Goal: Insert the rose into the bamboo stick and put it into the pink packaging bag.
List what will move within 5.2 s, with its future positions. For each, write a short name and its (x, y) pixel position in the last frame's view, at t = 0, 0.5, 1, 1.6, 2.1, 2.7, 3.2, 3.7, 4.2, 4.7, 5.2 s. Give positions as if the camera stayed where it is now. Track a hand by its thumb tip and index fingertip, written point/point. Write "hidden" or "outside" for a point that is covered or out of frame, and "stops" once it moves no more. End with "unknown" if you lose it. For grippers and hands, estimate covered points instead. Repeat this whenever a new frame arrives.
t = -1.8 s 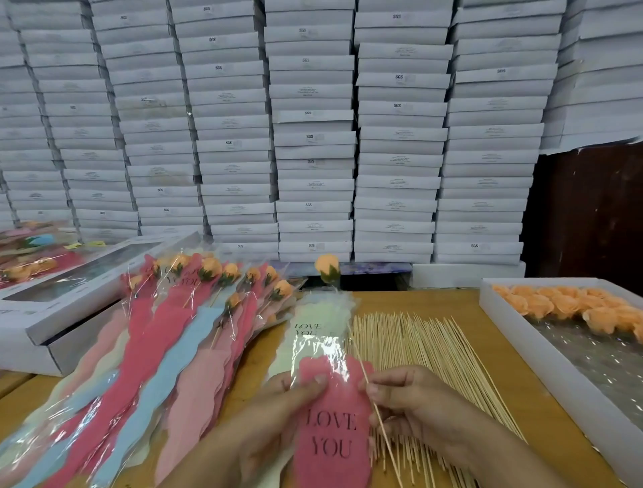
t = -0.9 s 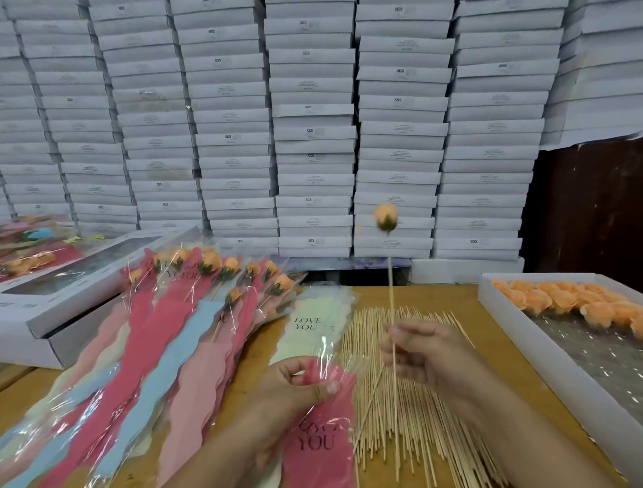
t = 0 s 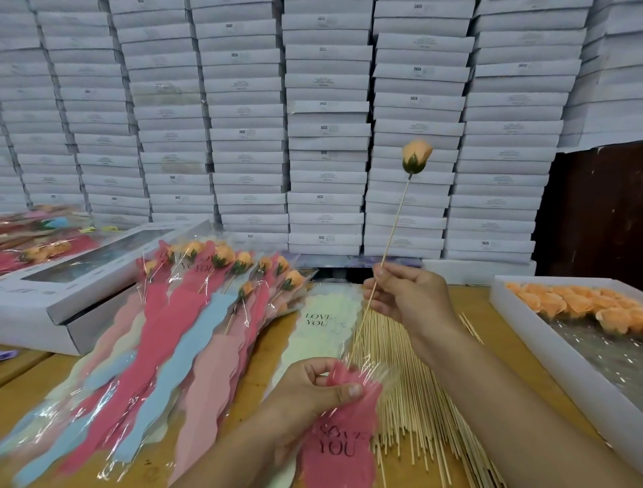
orange rose on a bamboo stem: (415, 157) (427, 166) (448, 143) (439, 143) (398, 173) (371, 212) (370, 229) (360, 278) (373, 292) (359, 322) (354, 344)
pink LOVE YOU packaging bag: (340, 451) (344, 452) (344, 454) (343, 455) (356, 449) (355, 453) (357, 455) (353, 454) (355, 456) (348, 458) (347, 459)
left hand: (367, 397)/(362, 378) (365, 389)/(364, 389) (369, 396)/(369, 394) (366, 399)/(366, 395) (352, 362)/(364, 384) (354, 370)/(361, 379) (363, 384)/(362, 394) (357, 377)/(354, 387) (367, 387)/(352, 399) (360, 382)/(350, 382) (360, 380)/(362, 384)
right hand: (373, 269)/(372, 266) (378, 276)/(376, 274) (387, 254)/(385, 251) (382, 254)/(381, 253) (359, 286)/(359, 285) (345, 321)/(343, 323) (361, 290)/(365, 259) (364, 325)/(344, 328) (378, 309)/(359, 304) (386, 321)/(361, 325) (362, 333)/(352, 318)

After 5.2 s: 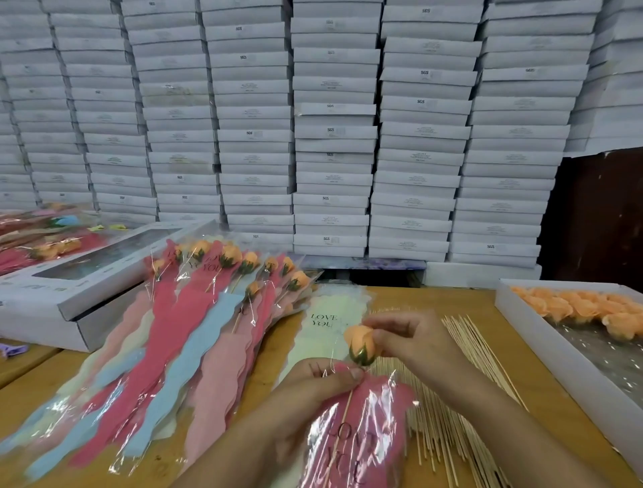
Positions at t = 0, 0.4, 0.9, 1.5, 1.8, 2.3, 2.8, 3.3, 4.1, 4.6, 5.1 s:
orange rose on a bamboo stem: (362, 344) (356, 358) (354, 383) (339, 421) (322, 398) (374, 336) (370, 305) (394, 290) (333, 212) (206, 242) (214, 251)
pink LOVE YOU packaging bag: (355, 458) (354, 460) (346, 457) (330, 456) (320, 453) (367, 440) (360, 415) (369, 396) (304, 324) (156, 334) (166, 319)
left hand: (368, 380)/(369, 384) (368, 372)/(368, 389) (359, 366)/(365, 386) (341, 355)/(352, 363) (312, 334)/(319, 329) (358, 355)/(358, 354) (378, 406)/(382, 401) (385, 412)/(384, 412) (306, 345)/(303, 345) (167, 334)/(152, 301) (184, 334)/(170, 315)
right hand: (369, 334)/(360, 319) (367, 351)/(358, 337) (359, 355)/(349, 343) (354, 362)/(349, 325) (328, 406)/(349, 342) (363, 364)/(357, 359) (368, 365)/(361, 365) (376, 358)/(369, 354) (415, 333)/(402, 333) (414, 338)/(402, 333) (415, 343)/(403, 332)

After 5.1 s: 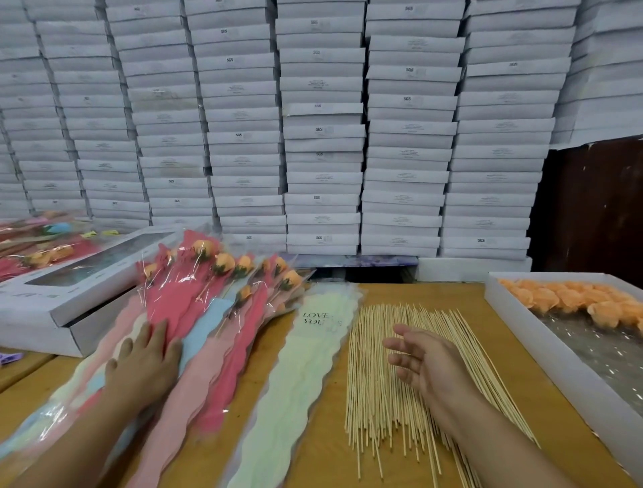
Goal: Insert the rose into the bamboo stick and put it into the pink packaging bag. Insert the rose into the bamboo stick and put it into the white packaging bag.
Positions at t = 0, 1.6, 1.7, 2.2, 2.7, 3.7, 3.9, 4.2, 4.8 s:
pink LOVE YOU packaging bag: (159, 322) (151, 338) stops
orange rose head: hidden outside outside hidden hidden (328, 352) (325, 350) (316, 342) (289, 328)
thin bamboo stick: hidden hidden hidden hidden hidden hidden hidden (425, 390) (426, 364)

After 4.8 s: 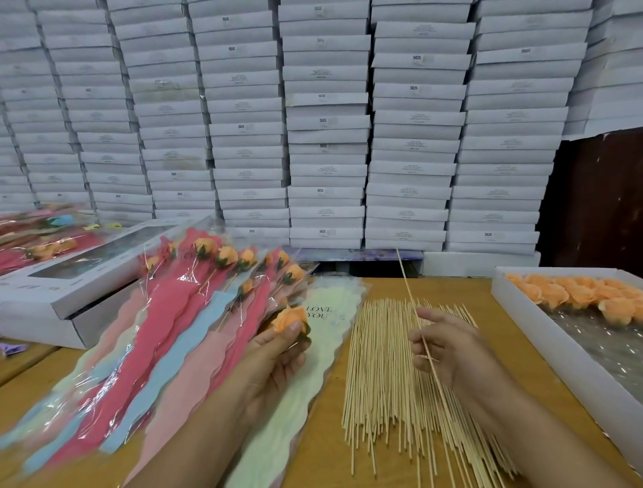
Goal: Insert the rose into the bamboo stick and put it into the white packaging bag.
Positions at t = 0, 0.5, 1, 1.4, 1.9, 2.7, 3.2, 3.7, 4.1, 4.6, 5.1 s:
orange rose head: (290, 322) (295, 324) (278, 315) (273, 313) (278, 315) (280, 317) (281, 320) (270, 316) (272, 317) (271, 314) (362, 227)
thin bamboo stick: (430, 360) (437, 364) (417, 358) (413, 362) (413, 366) (411, 370) (413, 375) (404, 358) (406, 359) (396, 374) (417, 365)
left hand: (302, 331)/(309, 330) (305, 334)/(310, 331) (286, 320)/(297, 321) (281, 317)/(291, 318) (285, 319)/(295, 320) (289, 322)/(300, 323) (292, 325)/(301, 325) (277, 319)/(287, 317) (281, 319)/(291, 320) (278, 315)/(289, 316) (299, 356)/(284, 345)
right hand: (414, 332)/(411, 309) (415, 338)/(403, 320) (396, 338)/(380, 317) (400, 360)/(374, 347) (399, 362)/(373, 349) (391, 367)/(367, 355) (387, 362)/(384, 381) (386, 360)/(392, 363) (394, 352)/(390, 360) (385, 365)/(382, 384) (401, 341)/(390, 339)

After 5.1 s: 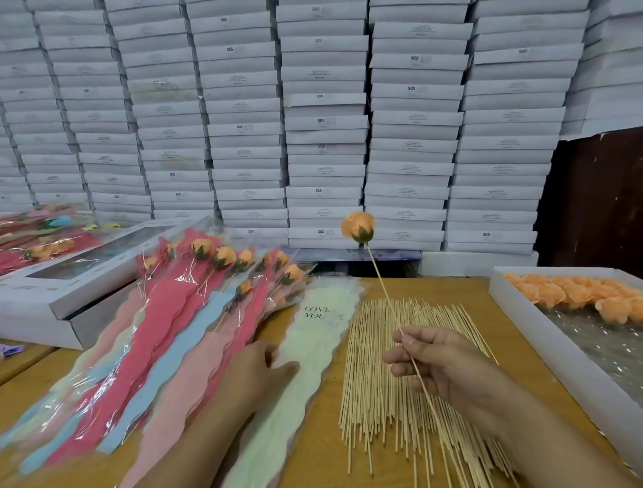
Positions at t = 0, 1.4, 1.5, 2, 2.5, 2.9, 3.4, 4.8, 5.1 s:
orange rose head: (359, 227) (371, 248) (373, 251) (300, 270) (363, 245) (328, 257) (365, 235) (431, 139) (396, 161)
thin bamboo stick: (414, 364) (392, 366) (395, 368) (359, 387) (390, 362) (365, 376) (385, 361) (376, 261) (365, 271)
white LOVE YOU packaging bag: (297, 377) (342, 419) (355, 429) (329, 424) (343, 426) (323, 441) (315, 446) (323, 458) (322, 459)
left hand: (297, 356)/(282, 345) (345, 415)/(358, 386) (348, 436)/(367, 410) (323, 346)/(327, 358) (346, 382)/(353, 380) (331, 361)/(343, 371) (346, 391)/(339, 366) (355, 404)/(347, 377) (353, 394)/(337, 391)
right hand: (398, 340)/(386, 339) (381, 364)/(372, 359) (382, 362)/(374, 360) (353, 410)/(350, 409) (381, 366)/(373, 364) (358, 387)/(350, 388) (380, 361)/(371, 355) (376, 247)/(374, 242) (358, 266)/(357, 262)

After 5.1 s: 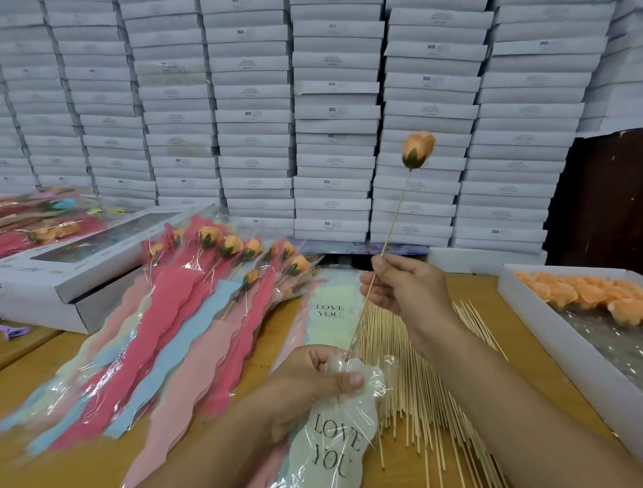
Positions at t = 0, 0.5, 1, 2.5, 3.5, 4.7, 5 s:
orange rose head: (417, 150) (447, 153) (449, 149) (399, 234) (356, 309) (350, 349) (351, 364)
thin bamboo stick: (380, 264) (390, 272) (389, 264) (366, 326) (332, 404) (333, 436) (335, 443)
left hand: (365, 387)/(350, 383) (372, 385)/(344, 380) (369, 391)/(349, 388) (365, 369)/(359, 371) (354, 359)/(353, 365) (361, 356)/(357, 375) (357, 352)/(359, 375)
right hand: (372, 258)/(371, 254) (388, 256)/(388, 253) (386, 250)/(386, 248) (388, 269)/(375, 256) (364, 331)/(343, 333) (360, 332)/(350, 332) (362, 332)/(347, 329)

